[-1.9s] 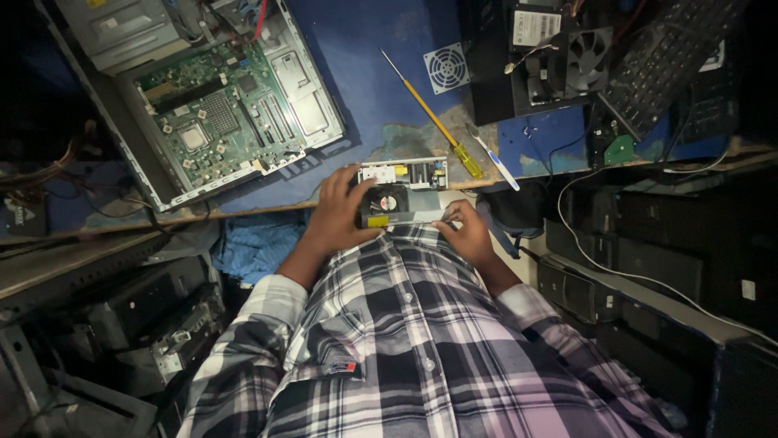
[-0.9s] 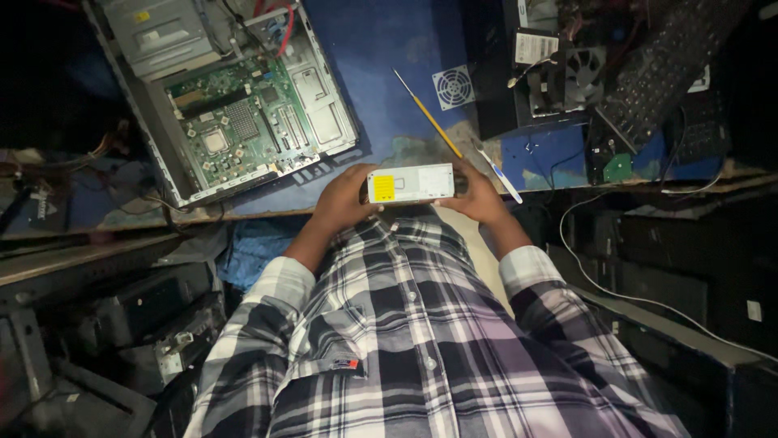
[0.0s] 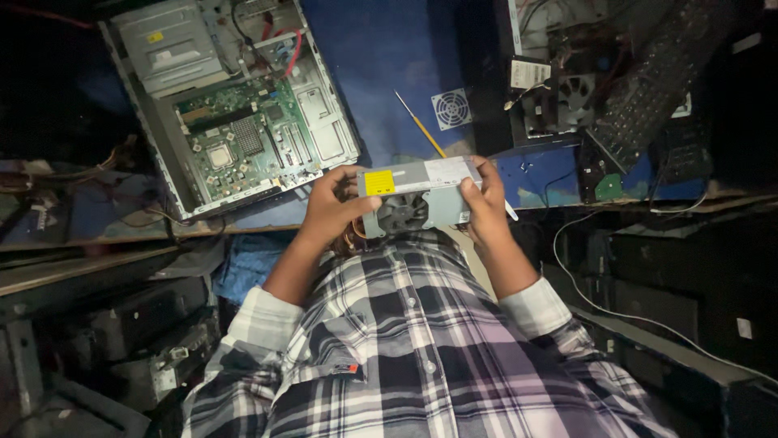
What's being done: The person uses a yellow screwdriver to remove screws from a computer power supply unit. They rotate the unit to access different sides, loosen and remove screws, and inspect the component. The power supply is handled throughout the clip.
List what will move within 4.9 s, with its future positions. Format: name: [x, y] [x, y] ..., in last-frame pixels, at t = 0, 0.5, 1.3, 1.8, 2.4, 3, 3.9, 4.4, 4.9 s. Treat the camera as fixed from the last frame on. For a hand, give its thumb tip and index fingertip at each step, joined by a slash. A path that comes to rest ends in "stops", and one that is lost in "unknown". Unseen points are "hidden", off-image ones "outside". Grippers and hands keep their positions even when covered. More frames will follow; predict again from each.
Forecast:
silver power supply unit: [416, 195] [415, 204] [401, 207] [390, 208] [391, 201] stops
left hand: [375, 203]/[369, 176] [370, 193]/[368, 184] [366, 240]/[355, 197] [357, 228]/[352, 197] [362, 227]/[351, 184] [358, 226]/[352, 179] [365, 219]/[350, 177] stops
right hand: [465, 180]/[464, 159] [466, 176]/[460, 169] [432, 228]/[442, 178] [416, 226]/[426, 184] [418, 220]/[427, 181] [420, 220]/[430, 181] [422, 212]/[433, 176] stops

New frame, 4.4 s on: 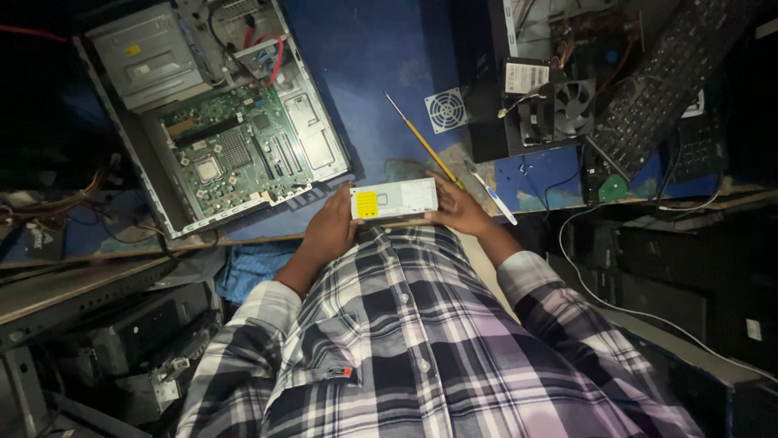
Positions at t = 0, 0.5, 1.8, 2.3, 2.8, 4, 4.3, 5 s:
left hand: [362, 221]/[348, 184] [360, 222]/[349, 186] [408, 219]/[397, 182] [409, 217]/[400, 181] [430, 215]/[422, 176] [408, 210]/[391, 174] [409, 209]/[388, 178] [409, 205]/[386, 179]
right hand: [428, 214]/[430, 174] [426, 214]/[431, 178] [423, 211]/[428, 175] [426, 196]/[427, 176] [425, 196]/[428, 176] [424, 205]/[432, 171] [425, 205]/[433, 170] [449, 188]/[463, 170]

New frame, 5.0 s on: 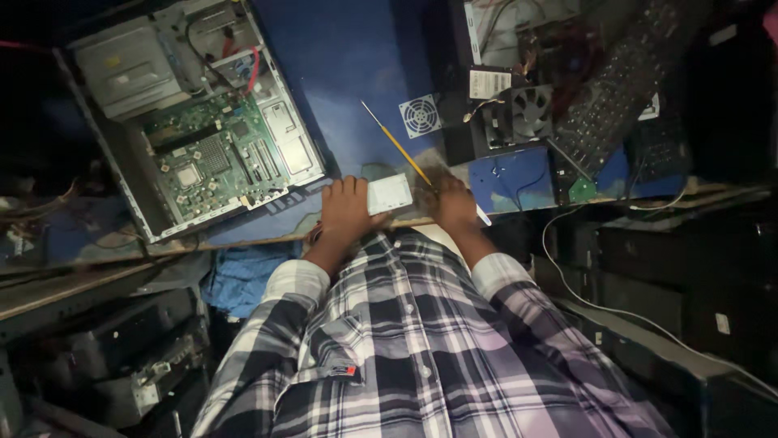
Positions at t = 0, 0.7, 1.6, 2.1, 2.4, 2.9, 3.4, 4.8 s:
long yellow screwdriver: [408, 158] [432, 155] [506, 179] [512, 172] [510, 180] [506, 175] [484, 183] [430, 206]
left hand: [386, 215]/[363, 189] [397, 205]/[379, 169] [446, 134]/[448, 130] [456, 130]/[454, 122] [453, 136]/[456, 126] [440, 137]/[446, 131] [390, 121]/[392, 113] [341, 167]/[342, 157]
right hand: [427, 196]/[440, 178] [468, 195]/[469, 184] [534, 223]/[537, 218] [537, 219]/[538, 219] [534, 223]/[535, 224] [534, 224]/[533, 225] [514, 224]/[514, 221] [472, 234]/[471, 232]

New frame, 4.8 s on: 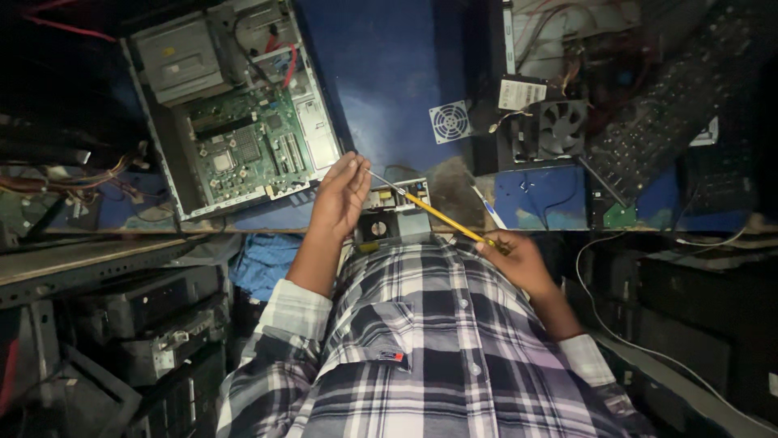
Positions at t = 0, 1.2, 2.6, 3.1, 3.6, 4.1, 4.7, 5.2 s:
silver power supply unit: [393, 212] [393, 212] [394, 190] [398, 171] stops
long yellow screwdriver: [438, 214] [522, 206] [482, 198] [493, 212] [492, 221] stops
left hand: [351, 166]/[354, 156] [474, 170]/[474, 144] [419, 206]/[406, 171] [424, 181]/[395, 157] [417, 167]/[385, 160] stops
right hand: [478, 247]/[478, 245] [543, 259]/[539, 261] [514, 249]/[510, 251] [523, 262]/[521, 264] [522, 263]/[525, 264] [517, 256]/[523, 257] stops

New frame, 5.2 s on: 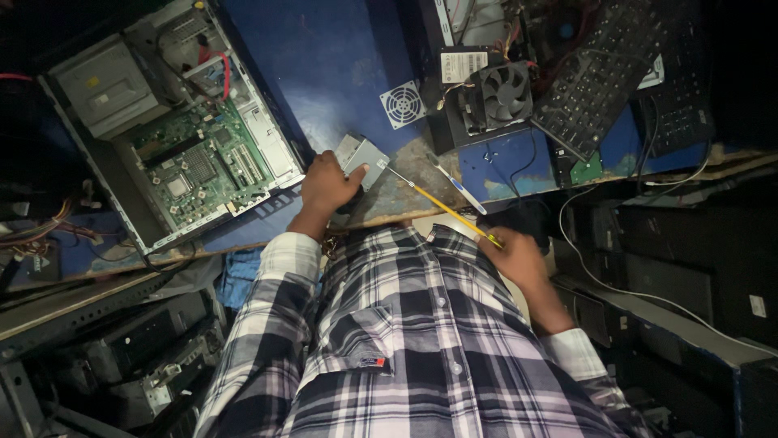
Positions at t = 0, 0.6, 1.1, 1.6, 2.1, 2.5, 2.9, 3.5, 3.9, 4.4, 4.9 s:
long yellow screwdriver: [446, 209] [441, 205] [450, 198] [453, 192] [457, 186] [455, 192] [453, 191] [454, 188] [448, 197] stops
right hand: [478, 240]/[487, 239] [479, 241]/[486, 242] [486, 226]/[498, 227] [497, 210]/[497, 222] [500, 204]/[507, 203] [493, 218]/[506, 219] [488, 225]/[509, 215] [498, 215]/[514, 209] [491, 218]/[492, 230] [490, 213]/[503, 221] [493, 203]/[502, 215]

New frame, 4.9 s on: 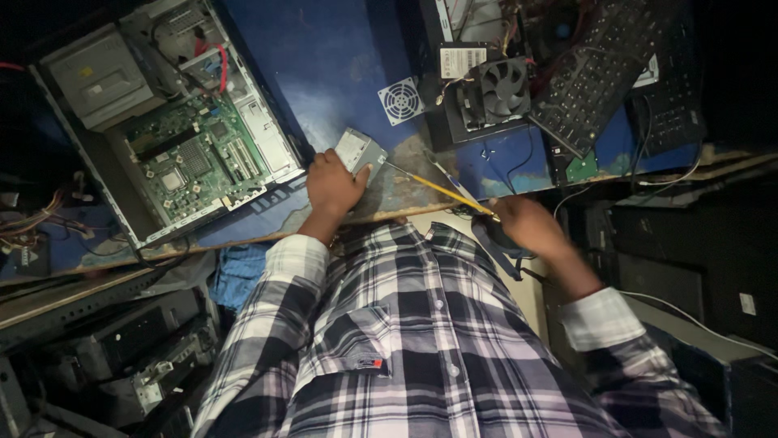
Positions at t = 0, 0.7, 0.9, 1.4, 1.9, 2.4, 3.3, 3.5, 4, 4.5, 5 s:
long yellow screwdriver: [447, 192] [449, 194] [452, 191] [455, 190] [451, 192] [452, 184] [446, 183] [449, 184] [446, 189] [448, 180] [471, 205]
right hand: [492, 204]/[500, 216] [488, 229]/[498, 227] [494, 220]/[505, 216] [499, 217]/[509, 214] [494, 218]/[507, 217] [491, 211]/[508, 209] [485, 203]/[499, 215] [490, 213]/[505, 208] [484, 225]/[497, 216] [488, 203]/[508, 205] [501, 220]/[493, 238]

